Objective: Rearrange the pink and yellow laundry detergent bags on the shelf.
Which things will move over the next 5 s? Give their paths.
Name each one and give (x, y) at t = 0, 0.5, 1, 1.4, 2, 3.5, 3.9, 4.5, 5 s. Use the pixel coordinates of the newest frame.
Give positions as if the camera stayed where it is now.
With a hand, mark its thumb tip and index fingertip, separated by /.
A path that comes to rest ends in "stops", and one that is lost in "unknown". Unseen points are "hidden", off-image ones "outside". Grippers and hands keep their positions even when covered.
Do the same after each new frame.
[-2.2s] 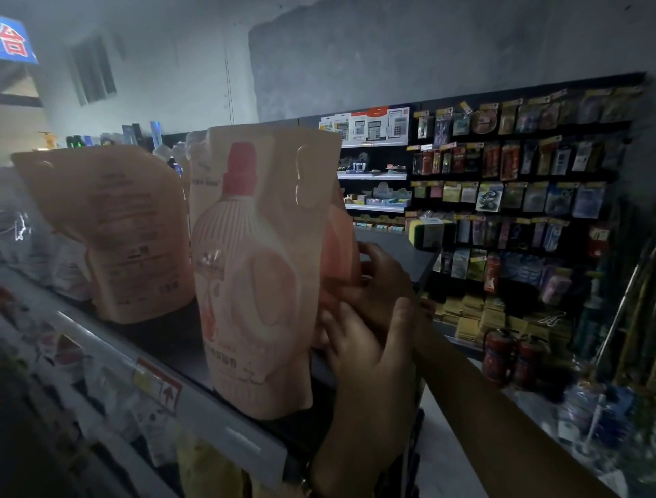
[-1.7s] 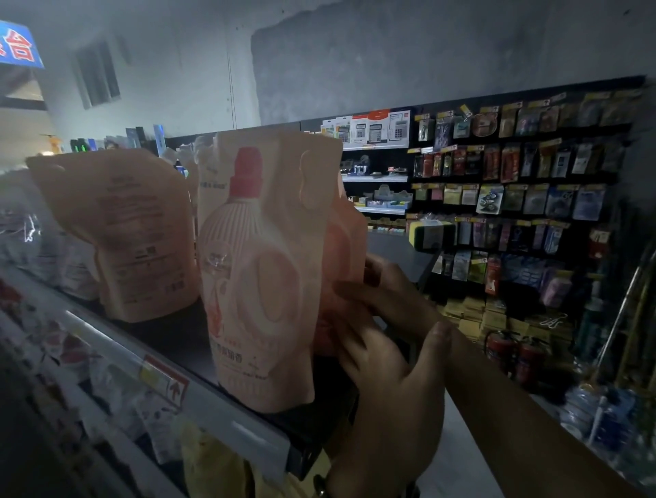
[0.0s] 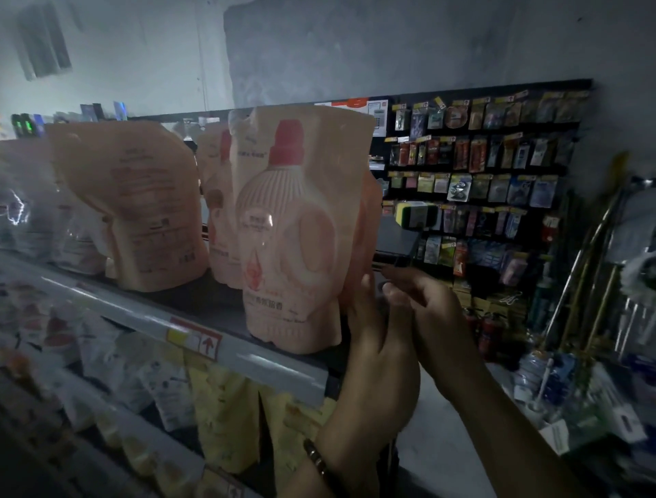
yellow detergent refill bag: (297, 436) (297, 436) (297, 436) (297, 436) (303, 436) (308, 443) (294, 439) (287, 467) (312, 460)
right hand: (388, 288)/(380, 276) (354, 389)/(350, 368) (306, 435)/(306, 421) (315, 455)/(339, 442) (315, 455)/(331, 427) (303, 442)/(315, 456) (243, 462)/(256, 497) (285, 467)/(308, 438) (300, 488)/(320, 447)

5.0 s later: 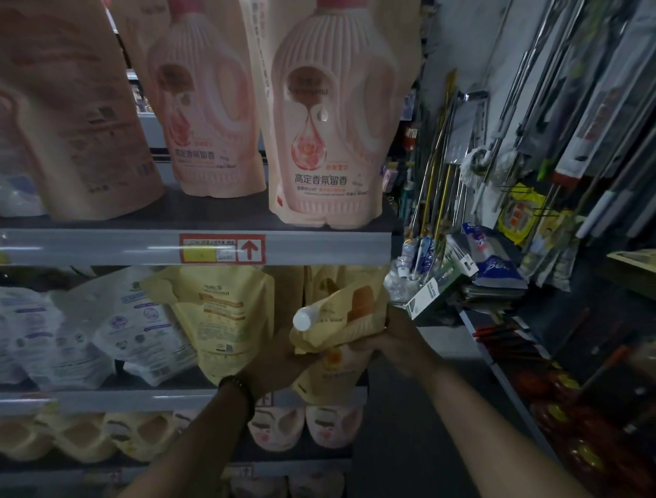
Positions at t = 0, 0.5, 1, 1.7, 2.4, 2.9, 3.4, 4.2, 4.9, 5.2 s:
yellow detergent refill bag: (340, 334) (329, 316) (330, 319) (329, 320) (338, 314) stops
yellow detergent refill bag: hidden hidden hidden hidden (376, 289) (364, 291) (356, 291) (359, 294) (380, 288) hidden
left hand: (321, 349)/(323, 321) (308, 327)/(303, 327) (315, 329)/(304, 330) (322, 338)/(303, 322) (369, 343)/(307, 320) (369, 352)/(306, 337) (361, 353)/(307, 336) (368, 348)/(310, 335) (320, 363)/(298, 348) (299, 366)/(287, 351)
right hand: (352, 348)/(352, 317) (337, 334)/(349, 315) (329, 334)/(353, 313) (333, 335)/(354, 318) (388, 304)/(380, 314) (359, 317)/(356, 278) (349, 306)/(347, 292) (352, 319)/(345, 294) (383, 316)/(386, 325) (369, 334)/(367, 345)

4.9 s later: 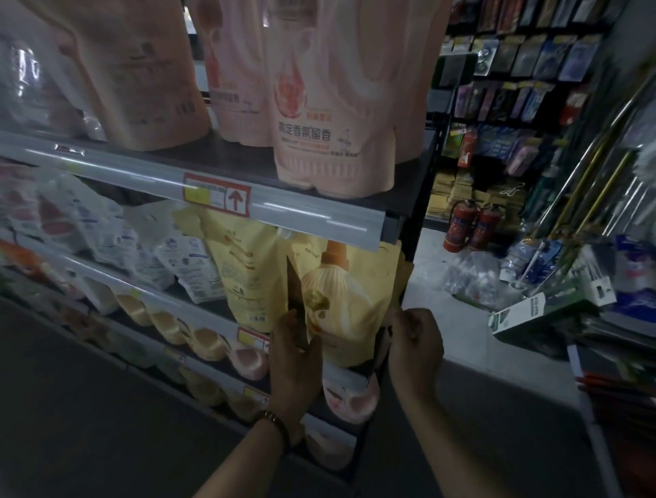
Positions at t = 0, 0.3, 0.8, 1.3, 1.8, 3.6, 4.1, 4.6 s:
yellow detergent refill bag: (249, 269) (249, 269) (249, 269) (251, 267) (255, 265) (172, 245) (166, 262) (211, 292)
left hand: (316, 335)/(299, 314) (290, 330)/(281, 311) (218, 317)/(207, 293) (230, 303)/(214, 264) (245, 314)/(225, 262) unknown
right hand: (395, 311)/(396, 323) (358, 325)/(356, 335) (250, 301)/(253, 297) (250, 272)/(264, 263) (260, 276)/(270, 265) (159, 258)/(163, 286) (140, 278)/(132, 300) (202, 274)/(229, 251)

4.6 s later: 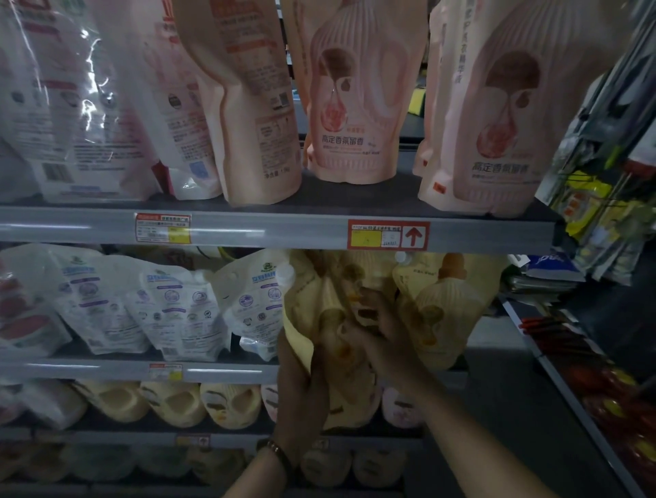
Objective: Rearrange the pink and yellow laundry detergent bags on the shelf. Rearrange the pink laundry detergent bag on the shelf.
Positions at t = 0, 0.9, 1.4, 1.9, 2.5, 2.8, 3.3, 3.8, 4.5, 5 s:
yellow detergent refill bag: (330, 339) (333, 311) (342, 304) (343, 305) (351, 305) (350, 305) (353, 305) (346, 293) stops
left hand: (328, 354)/(302, 325) (309, 302)/(319, 314) (314, 297)/(323, 301) (312, 300)/(324, 304) (326, 296)/(331, 313) (343, 333)/(328, 314) (343, 336)/(324, 301) (321, 318)/(311, 296) (239, 173)/(230, 148) (240, 102)/(187, 38)
right hand: (342, 320)/(352, 290) (345, 314)/(362, 293) (352, 311)/(377, 299) (375, 289)/(386, 280) (389, 278)/(397, 290) (392, 280)/(395, 287) (405, 285)/(406, 286) (393, 283)/(392, 276) (333, 192)/(328, 189) (274, 93)/(292, 76)

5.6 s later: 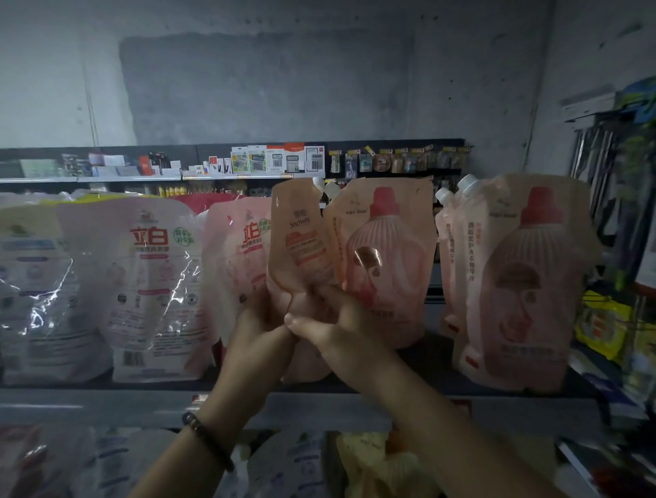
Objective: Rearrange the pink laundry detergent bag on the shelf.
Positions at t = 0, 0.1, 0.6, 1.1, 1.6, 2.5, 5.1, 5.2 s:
pink detergent refill bag: (301, 277) (303, 278) (327, 278) (340, 281) (361, 280) (399, 282) stops
left hand: (305, 320)/(299, 285) (299, 324)/(303, 292) (307, 343)/(327, 292) (331, 311)/(305, 279) (352, 346)/(343, 304) (391, 351)/(375, 309) unknown
right hand: (288, 314)/(290, 297) (288, 313)/(286, 297) (318, 312)/(316, 299) (339, 302)/(345, 309) (383, 299)/(386, 299) (439, 335)/(445, 322) unknown

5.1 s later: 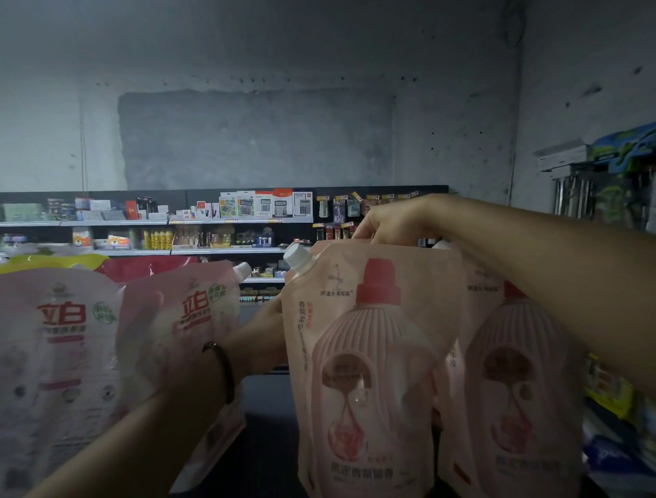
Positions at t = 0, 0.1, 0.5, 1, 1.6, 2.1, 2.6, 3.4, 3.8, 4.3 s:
pink detergent refill bag: hidden hidden hidden (323, 244) (314, 287) (306, 323) stops

